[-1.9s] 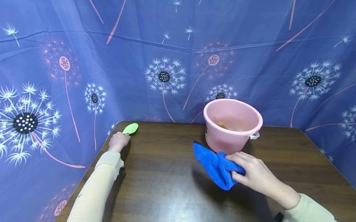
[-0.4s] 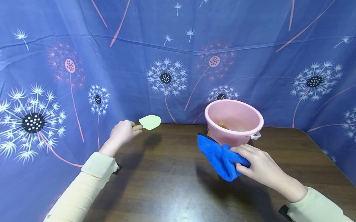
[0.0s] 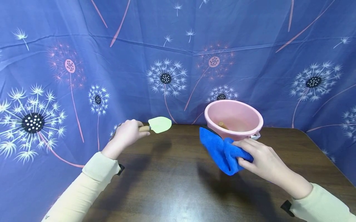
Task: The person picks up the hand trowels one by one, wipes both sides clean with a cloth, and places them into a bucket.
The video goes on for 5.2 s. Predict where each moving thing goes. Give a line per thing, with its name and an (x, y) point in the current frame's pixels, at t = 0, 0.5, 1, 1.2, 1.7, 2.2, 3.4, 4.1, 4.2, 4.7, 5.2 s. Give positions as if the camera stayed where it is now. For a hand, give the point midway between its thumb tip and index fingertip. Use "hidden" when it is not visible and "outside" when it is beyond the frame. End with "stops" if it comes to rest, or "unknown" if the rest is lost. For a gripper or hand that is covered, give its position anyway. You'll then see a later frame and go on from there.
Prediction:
light green hand trowel with wooden handle: (152, 126) (166, 132) (181, 143) (186, 144) (190, 149) (194, 152) (194, 158) (188, 159) (187, 159) (182, 158) (181, 157)
blue cleaning cloth: (225, 153) (224, 145) (220, 141) (214, 141) (207, 145) (206, 150) (215, 158) (222, 158) (223, 158) (228, 160) (228, 154)
left hand: (148, 133) (159, 140) (173, 150) (178, 151) (188, 156) (194, 159) (189, 164) (182, 165) (181, 165) (176, 165) (174, 164)
right hand: (240, 153) (238, 143) (233, 139) (229, 138) (221, 141) (218, 150) (224, 157) (235, 158) (236, 158) (241, 159) (243, 152)

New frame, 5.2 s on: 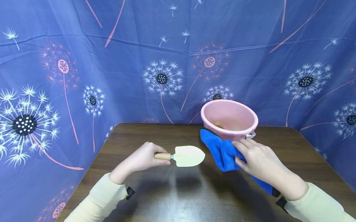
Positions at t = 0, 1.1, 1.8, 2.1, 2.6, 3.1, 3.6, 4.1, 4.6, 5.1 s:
light green hand trowel with wooden handle: (177, 157) (190, 156) (193, 157) (194, 159) (194, 159) (191, 160) (187, 160) (186, 162) (182, 159) (180, 154)
blue cleaning cloth: (225, 153) (205, 146) (199, 152) (199, 153) (200, 154) (205, 154) (212, 154) (216, 156) (222, 157) (223, 148)
left hand: (171, 165) (184, 163) (189, 164) (189, 165) (189, 166) (186, 166) (183, 166) (181, 168) (176, 166) (174, 161)
right hand: (239, 151) (221, 145) (211, 151) (210, 154) (210, 154) (218, 153) (226, 154) (230, 156) (235, 156) (239, 148)

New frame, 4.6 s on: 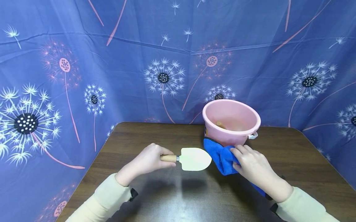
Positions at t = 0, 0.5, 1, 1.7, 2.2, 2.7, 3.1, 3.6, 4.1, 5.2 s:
light green hand trowel with wooden handle: (184, 159) (181, 154) (185, 153) (191, 157) (190, 154) (192, 157) (192, 159) (191, 159) (187, 158) (179, 155)
blue cleaning cloth: (224, 158) (225, 149) (221, 143) (204, 145) (196, 149) (196, 153) (196, 154) (201, 154) (209, 153) (218, 156)
left hand: (177, 166) (175, 161) (180, 160) (187, 162) (186, 161) (187, 163) (187, 165) (185, 165) (181, 165) (173, 162)
right hand: (237, 157) (241, 148) (237, 141) (220, 143) (212, 147) (208, 151) (206, 154) (212, 153) (221, 151) (230, 155)

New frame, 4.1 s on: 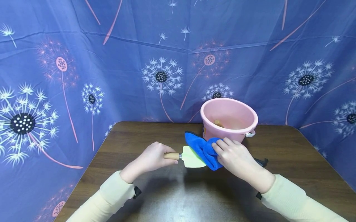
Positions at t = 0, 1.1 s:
light green hand trowel with wooden handle: (185, 157) (177, 154)
blue cleaning cloth: (207, 152) (216, 155)
left hand: (179, 164) (171, 161)
right hand: (219, 149) (227, 154)

